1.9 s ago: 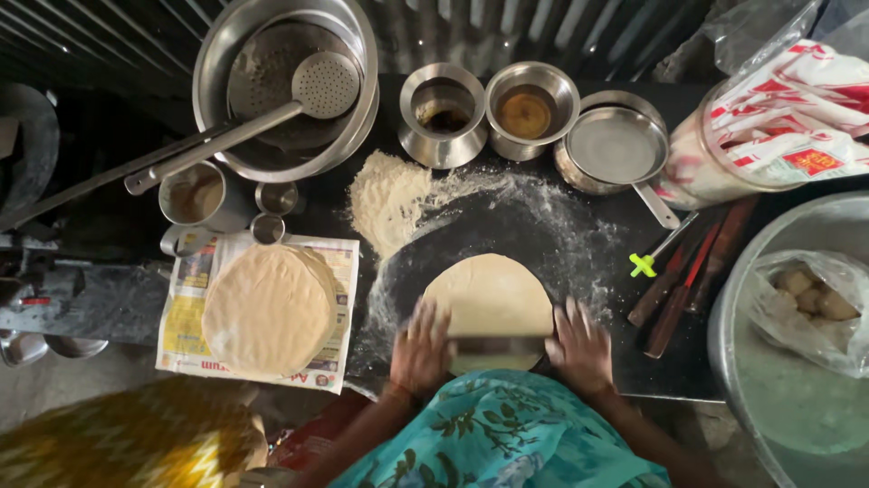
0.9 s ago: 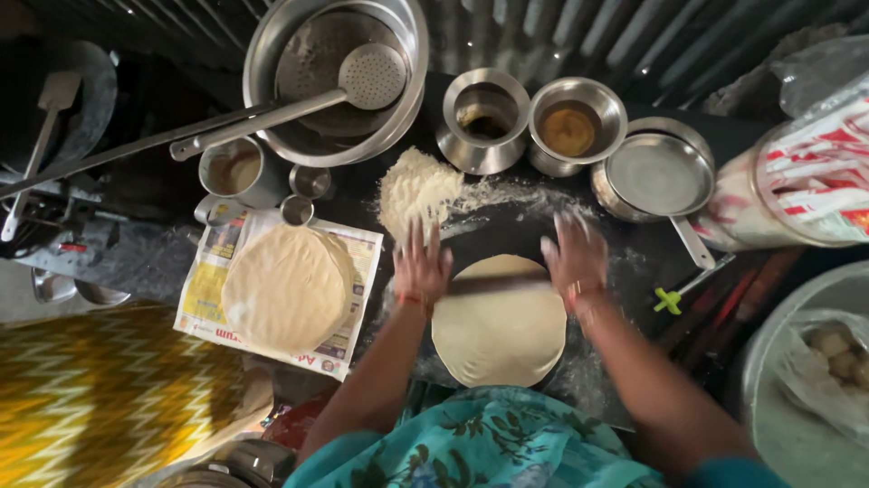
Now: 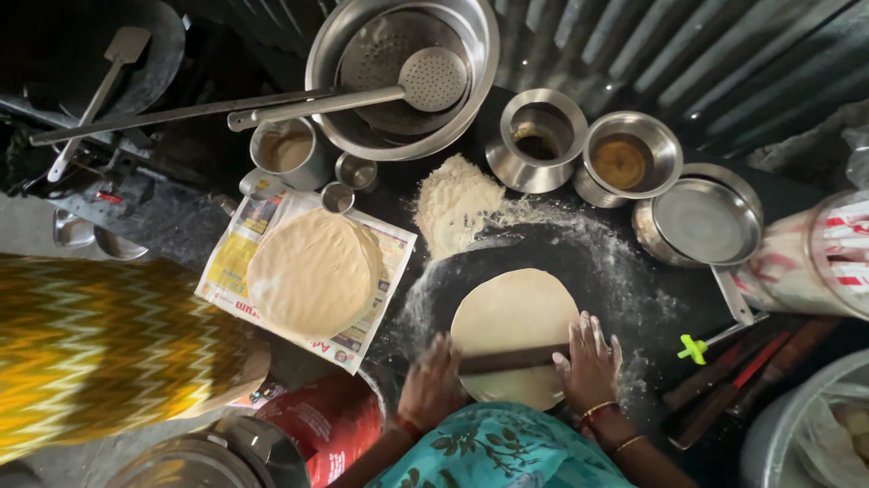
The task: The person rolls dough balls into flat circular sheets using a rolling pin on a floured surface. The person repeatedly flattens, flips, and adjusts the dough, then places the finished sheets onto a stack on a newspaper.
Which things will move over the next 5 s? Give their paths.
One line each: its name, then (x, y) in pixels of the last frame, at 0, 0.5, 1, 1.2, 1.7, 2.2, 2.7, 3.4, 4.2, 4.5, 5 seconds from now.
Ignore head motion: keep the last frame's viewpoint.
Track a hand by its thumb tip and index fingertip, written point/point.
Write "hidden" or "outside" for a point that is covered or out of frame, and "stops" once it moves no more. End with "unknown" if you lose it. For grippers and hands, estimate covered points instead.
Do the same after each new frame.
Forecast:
dark wooden rolling pin: (511, 359) (485, 307) (455, 307) (463, 316) (522, 320) (511, 372) (473, 279) (475, 250) stops
large round dough sheet: (516, 339) (513, 341) (511, 340) (511, 342) (518, 337) (518, 338) (519, 333) (487, 337) (378, 354) (305, 275) (306, 279)
left hand: (461, 382)/(456, 343) (445, 304)/(420, 272) (423, 321)/(390, 292) (437, 329)/(406, 300) (473, 297)/(467, 253) (455, 381)/(454, 334) (443, 303)/(437, 276) (464, 304)/(478, 290) (409, 346)/(400, 312) (321, 372)/(306, 353) (351, 367)/(344, 351)
right hand: (556, 350)/(573, 316) (525, 266)/(537, 229) (472, 237)/(469, 202) (488, 253)/(494, 215) (578, 304)/(598, 273) (557, 389)/(583, 358) (591, 318)/(593, 315) (515, 333)/(510, 310) (429, 314)/(414, 292) (347, 261)/(342, 223) (379, 275)/(367, 255)

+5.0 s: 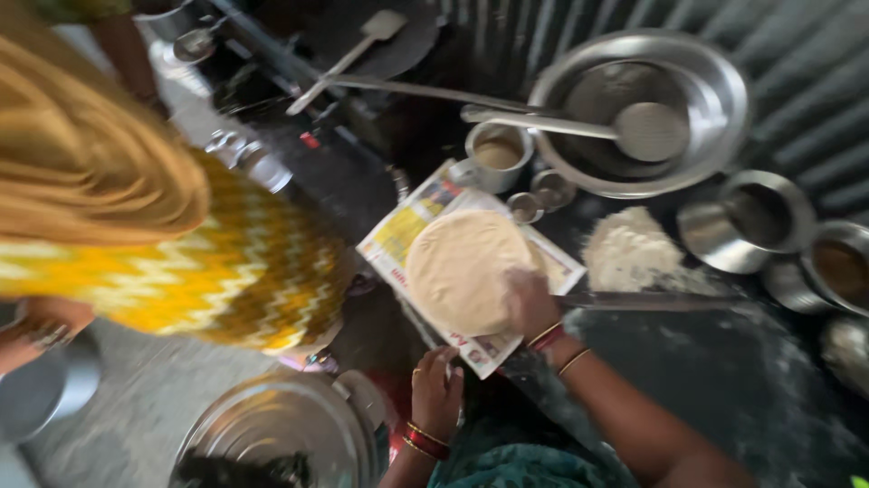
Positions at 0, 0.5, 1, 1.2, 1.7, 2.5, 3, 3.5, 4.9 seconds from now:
dark wooden rolling pin: (652, 301) (660, 302) (647, 308) (612, 306) (598, 332) (571, 320) (564, 301) (566, 299) (592, 314)
left hand: (458, 370)/(455, 352) (567, 330)/(572, 312) (574, 327)/(582, 300) (548, 333)/(545, 311) (528, 359)/(520, 340) (512, 333)/(501, 316) (501, 327)/(485, 307) (499, 323)/(482, 305) (526, 333)/(510, 331)
right hand: (501, 294)/(498, 271) (614, 229)/(609, 224) (733, 296)/(743, 294) (746, 311)/(746, 295) (583, 367)/(611, 337) outside outside outside (802, 372)/(789, 350)

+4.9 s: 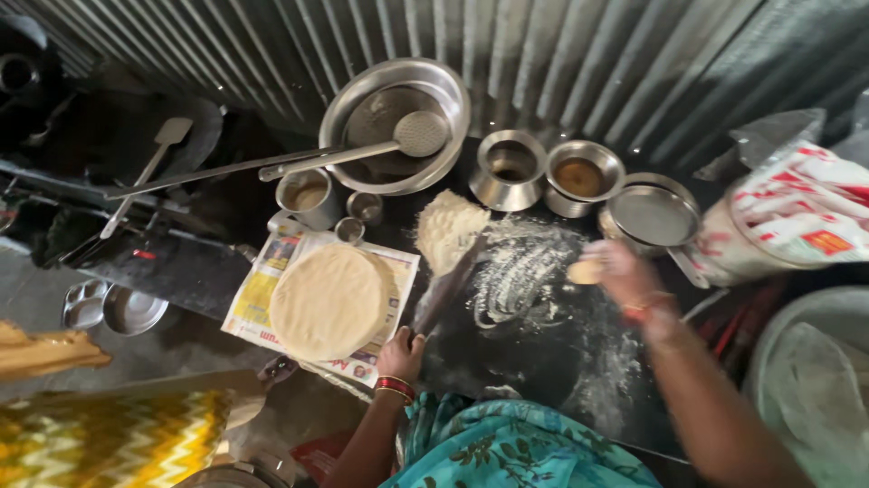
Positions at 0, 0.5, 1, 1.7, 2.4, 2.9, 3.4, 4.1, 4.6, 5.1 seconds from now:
dark wooden rolling pin: (445, 290) (453, 292) (453, 289) (456, 289) (456, 286) (462, 294) (510, 352) (511, 343) (511, 345) (516, 338)
small piece of dough: (585, 272) (516, 266) (514, 267) (515, 280) (515, 265) (553, 280) (519, 337) (519, 342) (519, 341) (517, 326)
left hand: (421, 332)/(411, 337) (423, 341)/(415, 349) (422, 341)/(419, 351) (422, 338)/(418, 350) (424, 335)/(421, 346) (427, 337)/(422, 342) (467, 363)/(454, 353) (472, 327)/(463, 295) (476, 337)/(468, 303) (480, 342)/(473, 308)
right hand: (602, 259)/(589, 248) (508, 275)/(505, 252) (492, 292)/(506, 252) (513, 287)/(508, 271) (514, 259)/(514, 254) (553, 299)/(539, 284) (548, 329)/(553, 323) (538, 317)/(545, 285) (540, 326)/(547, 290) (545, 327)/(554, 295)

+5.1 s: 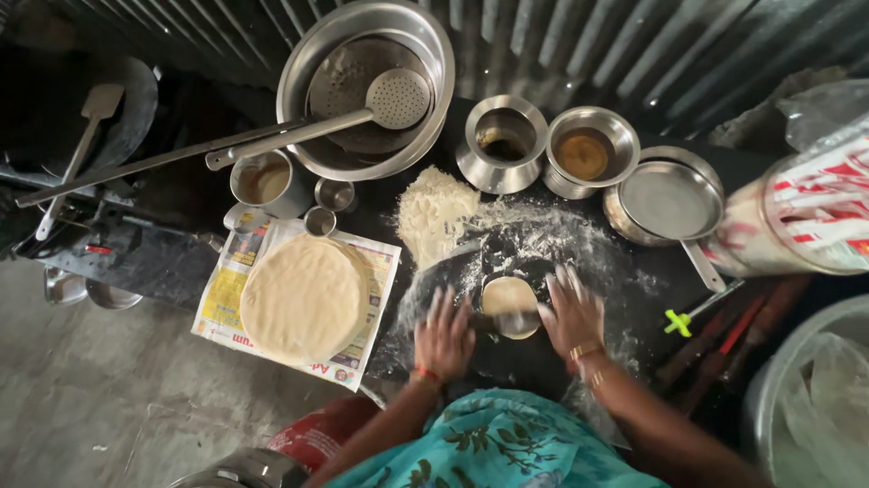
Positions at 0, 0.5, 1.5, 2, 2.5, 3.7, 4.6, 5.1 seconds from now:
dark wooden rolling pin: (509, 321) (454, 280) (443, 273) (490, 331) (505, 314) (455, 282) (433, 267) (431, 269)
small piece of dough: (511, 306) (512, 298) (514, 296) (522, 322) (520, 323) (523, 306) (527, 274) (495, 261)
left hand: (470, 326)/(463, 290) (436, 324)/(428, 318) (420, 324)/(414, 323) (459, 361)/(448, 347) (467, 313)/(447, 288) (439, 320)/(430, 315) (409, 319)/(400, 316) (409, 318)/(399, 315)
right hand: (540, 308)/(551, 274) (516, 280)/(516, 259) (509, 309)/(503, 303) (559, 323)/(563, 307) (534, 286)/(542, 253) (525, 269)/(523, 237) (516, 294)/(510, 285) (516, 250)/(515, 244)

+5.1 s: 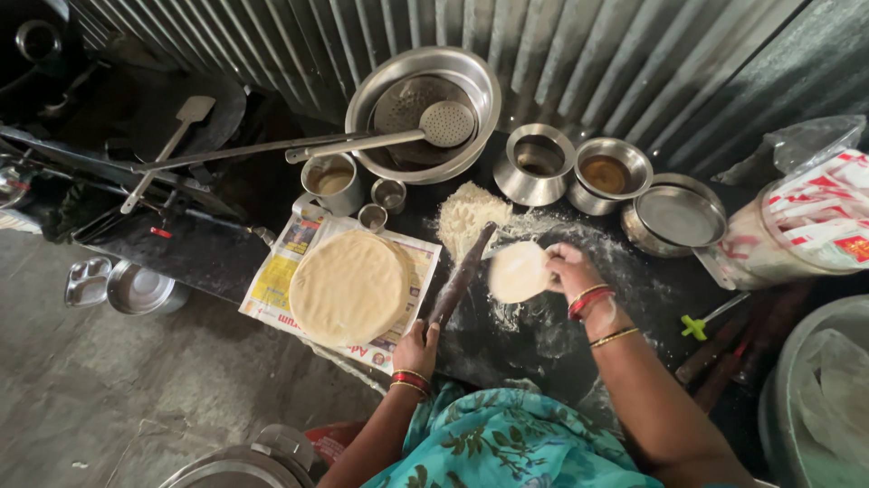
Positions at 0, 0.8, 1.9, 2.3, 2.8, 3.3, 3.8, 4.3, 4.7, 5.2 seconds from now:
dark wooden rolling pin: (458, 281) (471, 297) (527, 324) (534, 342) (469, 287) stops
small piece of dough: (520, 272) (539, 302) (538, 329) (538, 321) (542, 313) (542, 313) (541, 314) (549, 239) (548, 240) (519, 292)
left hand: (436, 324)/(424, 324) (445, 338)/(434, 336) (484, 303)/(471, 290) (494, 340)/(483, 325) (448, 335)/(441, 336) (433, 336)/(426, 339) stops
right hand: (540, 263)/(539, 259) (529, 311)/(543, 275) (563, 304)/(573, 274) (572, 335)/(579, 303) (512, 278)/(522, 254) (483, 278)/(510, 243) (537, 289)/(548, 282) (535, 239)/(546, 212) (524, 257)/(541, 222) (510, 307)/(519, 267)

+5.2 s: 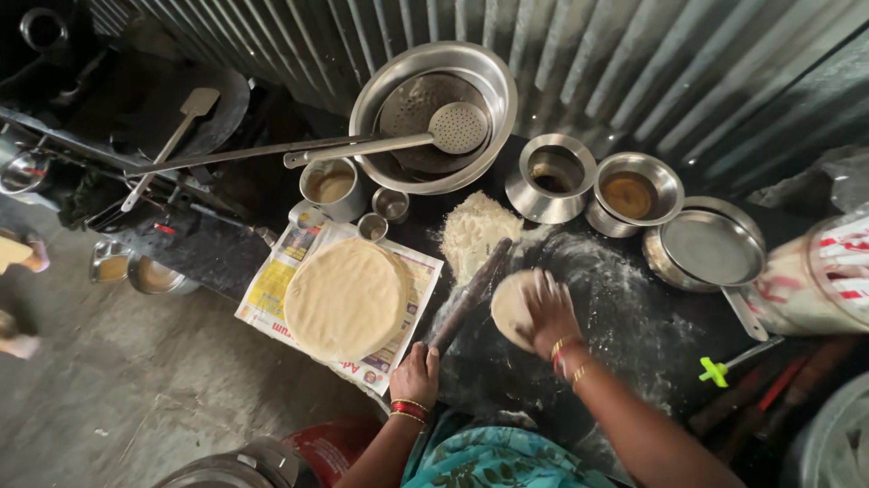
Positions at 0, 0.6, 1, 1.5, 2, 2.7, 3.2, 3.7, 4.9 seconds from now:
dark wooden rolling pin: (467, 298) (531, 391) (528, 359) (525, 314) (535, 355) (468, 290) (526, 393) (527, 381) (468, 293)
small piece of dough: (525, 310) (538, 368) (540, 359) (540, 344) (540, 348) (544, 309) (533, 368) (537, 359) (538, 345)
left hand: (434, 350)/(424, 347) (495, 388)/(485, 365) (487, 332)/(473, 308) (480, 281)/(464, 266) (500, 372)/(489, 350) (439, 341)/(425, 335) (489, 387)/(481, 361) (487, 360)/(474, 340) (444, 347)/(429, 342)
right hand: (516, 321)/(530, 280) (568, 378)/(581, 346) (567, 346)/(583, 313) (567, 288)/(580, 256) (575, 333)/(589, 302) (553, 283)/(558, 272) (572, 387)/(588, 358) (569, 374)/(588, 339) (542, 295)/(552, 279)

